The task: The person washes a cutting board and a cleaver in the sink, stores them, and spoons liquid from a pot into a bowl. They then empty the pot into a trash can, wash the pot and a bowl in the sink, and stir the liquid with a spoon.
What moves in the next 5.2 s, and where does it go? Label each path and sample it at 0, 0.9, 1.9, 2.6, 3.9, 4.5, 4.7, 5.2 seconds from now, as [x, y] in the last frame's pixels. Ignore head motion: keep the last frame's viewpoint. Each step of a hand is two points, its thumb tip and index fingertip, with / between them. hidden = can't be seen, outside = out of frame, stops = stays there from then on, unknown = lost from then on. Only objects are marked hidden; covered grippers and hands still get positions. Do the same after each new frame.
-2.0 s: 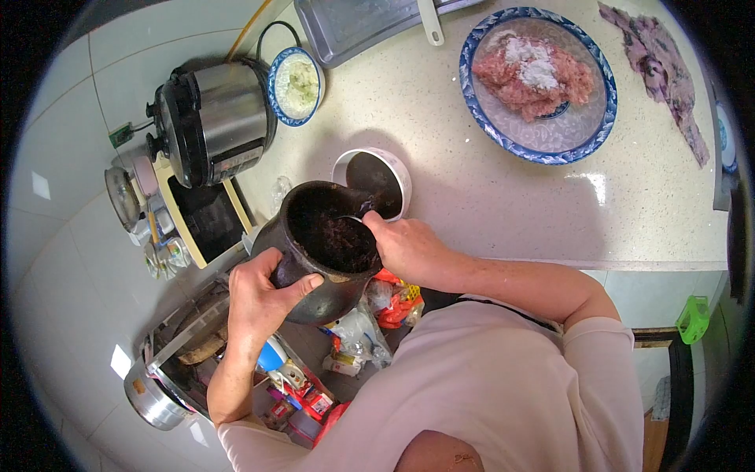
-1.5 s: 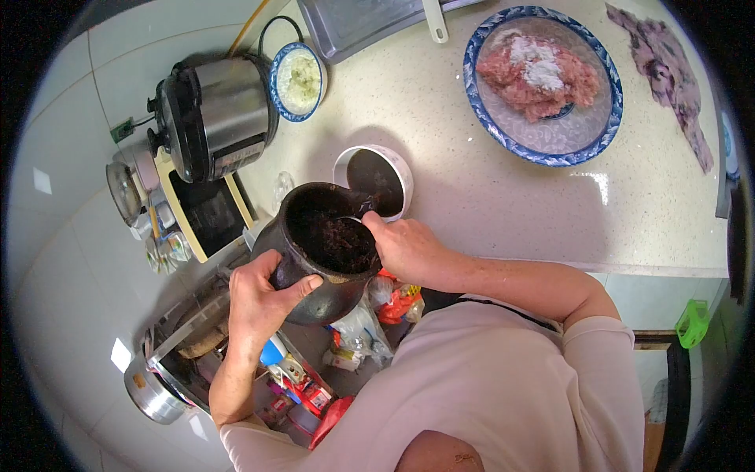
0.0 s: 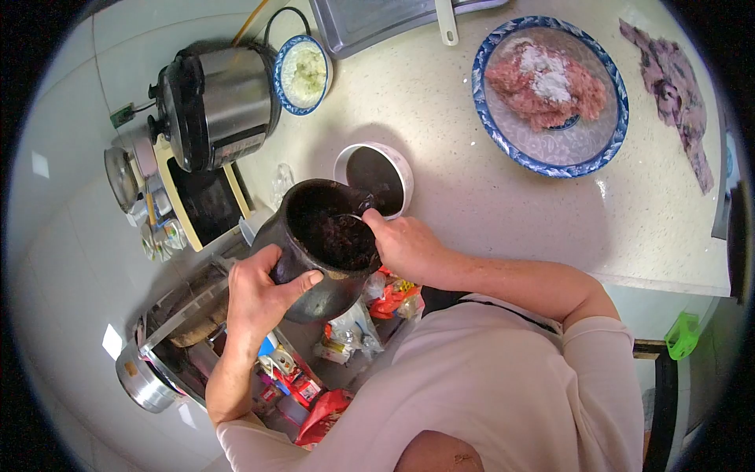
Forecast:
dark clay pot: [319, 248] [328, 299] [475, 393] [534, 397] [531, 352] [531, 356] stops
metal spoon: [353, 216] [333, 285] hidden [531, 378] hidden [537, 331] [533, 335] hidden
left hand: [318, 275]/[280, 278] [327, 345]/[316, 340] [488, 399]/[485, 402] [534, 396]/[541, 399] [522, 347]/[527, 352] [525, 354]/[529, 359] [524, 356]/[529, 360] [527, 359]/[528, 365]
right hand: [380, 238]/[374, 221] [366, 299]/[346, 284] [489, 369]/[491, 365] [532, 378]/[529, 373] [534, 330]/[541, 332] [537, 335]/[546, 334] [533, 339]/[540, 336] [533, 349]/[533, 346]

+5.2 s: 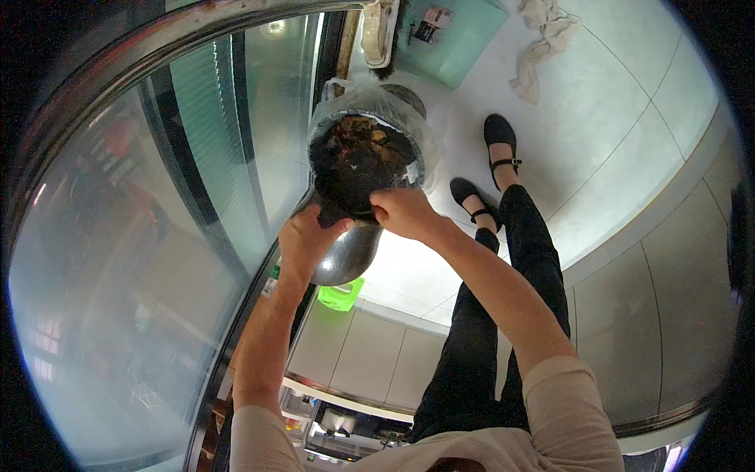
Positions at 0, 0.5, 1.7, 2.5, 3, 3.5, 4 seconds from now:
dark clay pot: [346, 218] [342, 213] [336, 219] [328, 232] [328, 268] [305, 368] outside
metal spoon: hidden hidden hidden [375, 185] [369, 214] [337, 343] outside
left hand: [353, 224]/[324, 223] [351, 218]/[324, 215] [353, 240]/[323, 240] [332, 257]/[311, 257] [328, 309]/[317, 309] [310, 400]/[298, 401] outside
right hand: [377, 213]/[380, 206] [392, 176]/[389, 169] [383, 197]/[383, 196] [397, 187]/[403, 186] [394, 230]/[397, 227] [375, 370]/[380, 363] outside

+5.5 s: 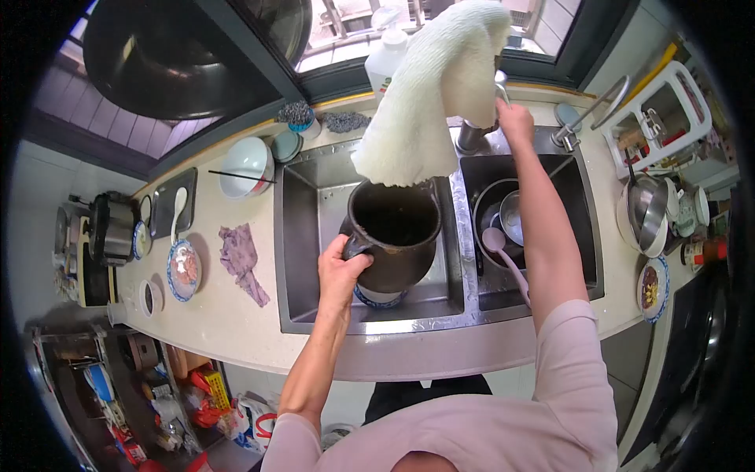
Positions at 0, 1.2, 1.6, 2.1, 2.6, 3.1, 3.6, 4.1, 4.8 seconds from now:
dark clay pot: [392, 234] [328, 223] [325, 225] [308, 225] [332, 246] [376, 252] [365, 298] stops
metal spoon: hidden hidden [374, 214] [343, 228] [361, 228] [383, 228] [410, 229] hidden hidden
empty blue-and-white patterned bowl: [380, 295] [380, 295] [380, 295] [380, 295] [380, 295] [376, 284] [319, 226] [386, 248] [373, 233]
left hand: [368, 259]/[364, 248] [364, 225]/[362, 212] [350, 229]/[347, 215] [310, 232]/[311, 232] [310, 288]/[308, 280] [357, 281]/[358, 281] [301, 240]/[300, 225] [363, 215]/[354, 211] [355, 239]/[353, 226]
right hand: [491, 99]/[499, 111] [402, 229]/[390, 212] [383, 230]/[383, 218] [359, 244]/[353, 235] [362, 261]/[368, 259] [398, 274]/[406, 267] [403, 245]/[399, 242] [414, 263]/[413, 250] [418, 207]/[426, 197]

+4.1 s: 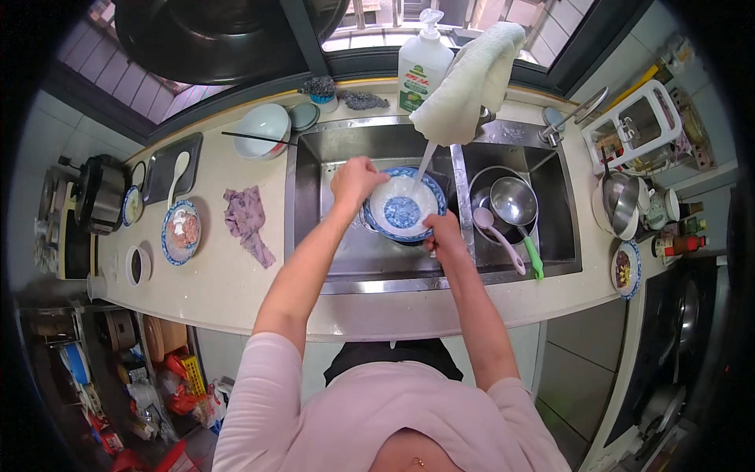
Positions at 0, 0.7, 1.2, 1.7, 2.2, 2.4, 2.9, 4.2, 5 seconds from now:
empty blue-and-white patterned bowl: [403, 205] [395, 191] [407, 197] [411, 197] [407, 203] [403, 199] [372, 185] [307, 191] [215, 183]
left hand: [382, 178]/[372, 174] [375, 197]/[372, 187] [379, 184]/[386, 191] [385, 198]/[387, 182] [388, 210]/[386, 195] [391, 217]/[385, 201] [354, 202]/[350, 168] [288, 215]/[279, 192] [203, 225]/[205, 223]
right hand: [426, 222]/[424, 211] [434, 172]/[440, 165] [404, 217]/[397, 209] [434, 198]/[434, 192] [430, 188]/[430, 186] [427, 195]/[427, 192] [417, 190]/[416, 193] [433, 202]/[425, 186] [402, 209]/[405, 202]

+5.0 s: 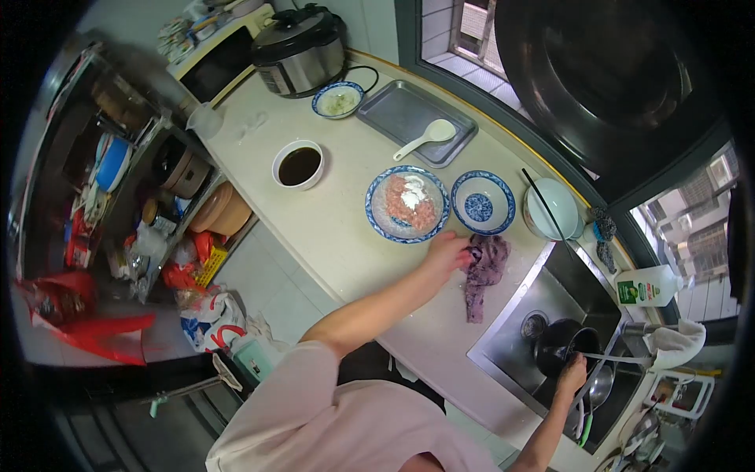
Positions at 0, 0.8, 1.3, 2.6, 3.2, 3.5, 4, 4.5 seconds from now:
metal spoon: hidden [568, 394] [602, 404] [616, 381] [633, 370] [627, 389] [604, 400] [559, 413]
white bowl of dark liquid: [298, 165] [296, 168] [331, 216] [557, 386] [556, 391] [558, 395] [539, 394] [513, 388]
left hand: [466, 240]/[462, 235] [288, 182]/[294, 179] [315, 241]/[319, 219] [547, 414]/[546, 381] [547, 419]/[543, 381] [545, 421]/[544, 385] [519, 415]/[523, 372] [488, 398]/[501, 358]
right hand: [575, 357]/[577, 352] [565, 400]/[565, 400] [599, 409]/[597, 408] [625, 376]/[623, 375] [643, 366]/[645, 364] [647, 366]/[645, 371] [602, 413]/[604, 401] [569, 419]/[567, 400]

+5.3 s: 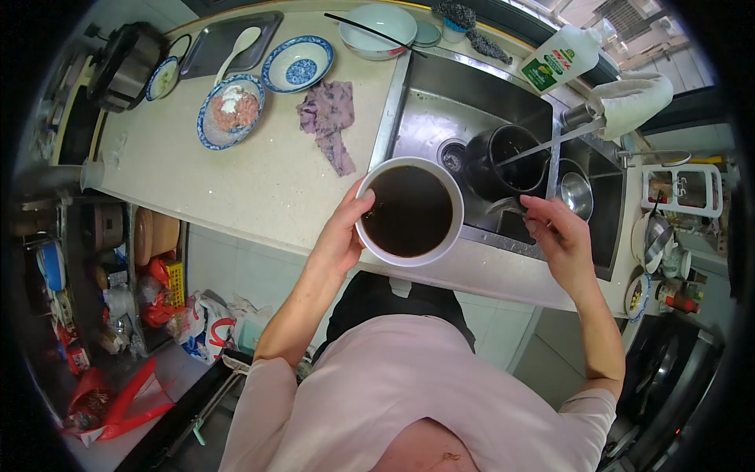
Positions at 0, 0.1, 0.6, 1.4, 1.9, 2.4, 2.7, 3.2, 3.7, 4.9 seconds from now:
metal spoon: [516, 211] [507, 208] [518, 238] [535, 209] [456, 200] [446, 208] [448, 211] [454, 199] [460, 187] [496, 158]
white bowl of dark liquid: [408, 211] [409, 208] [402, 199] [413, 199] [427, 200] [435, 201] [426, 197] [401, 200] [410, 198] [413, 205]
left hand: [370, 193]/[375, 174] [367, 188]/[375, 174] [360, 178]/[370, 169] [372, 179]/[379, 168] [387, 178]/[396, 169] [396, 178]/[403, 167] [387, 175]/[397, 167] [360, 184]/[366, 171] [369, 178]/[373, 165] [374, 183]/[377, 170]
right hand: [534, 223]/[527, 199] [532, 224]/[525, 204] [523, 238]/[509, 224] [561, 216]/[542, 206] [466, 216]/[475, 209] [455, 215]/[461, 209] [472, 204]/[470, 204] [481, 177]/[479, 175] [492, 180]/[485, 181] [523, 149]/[517, 155]

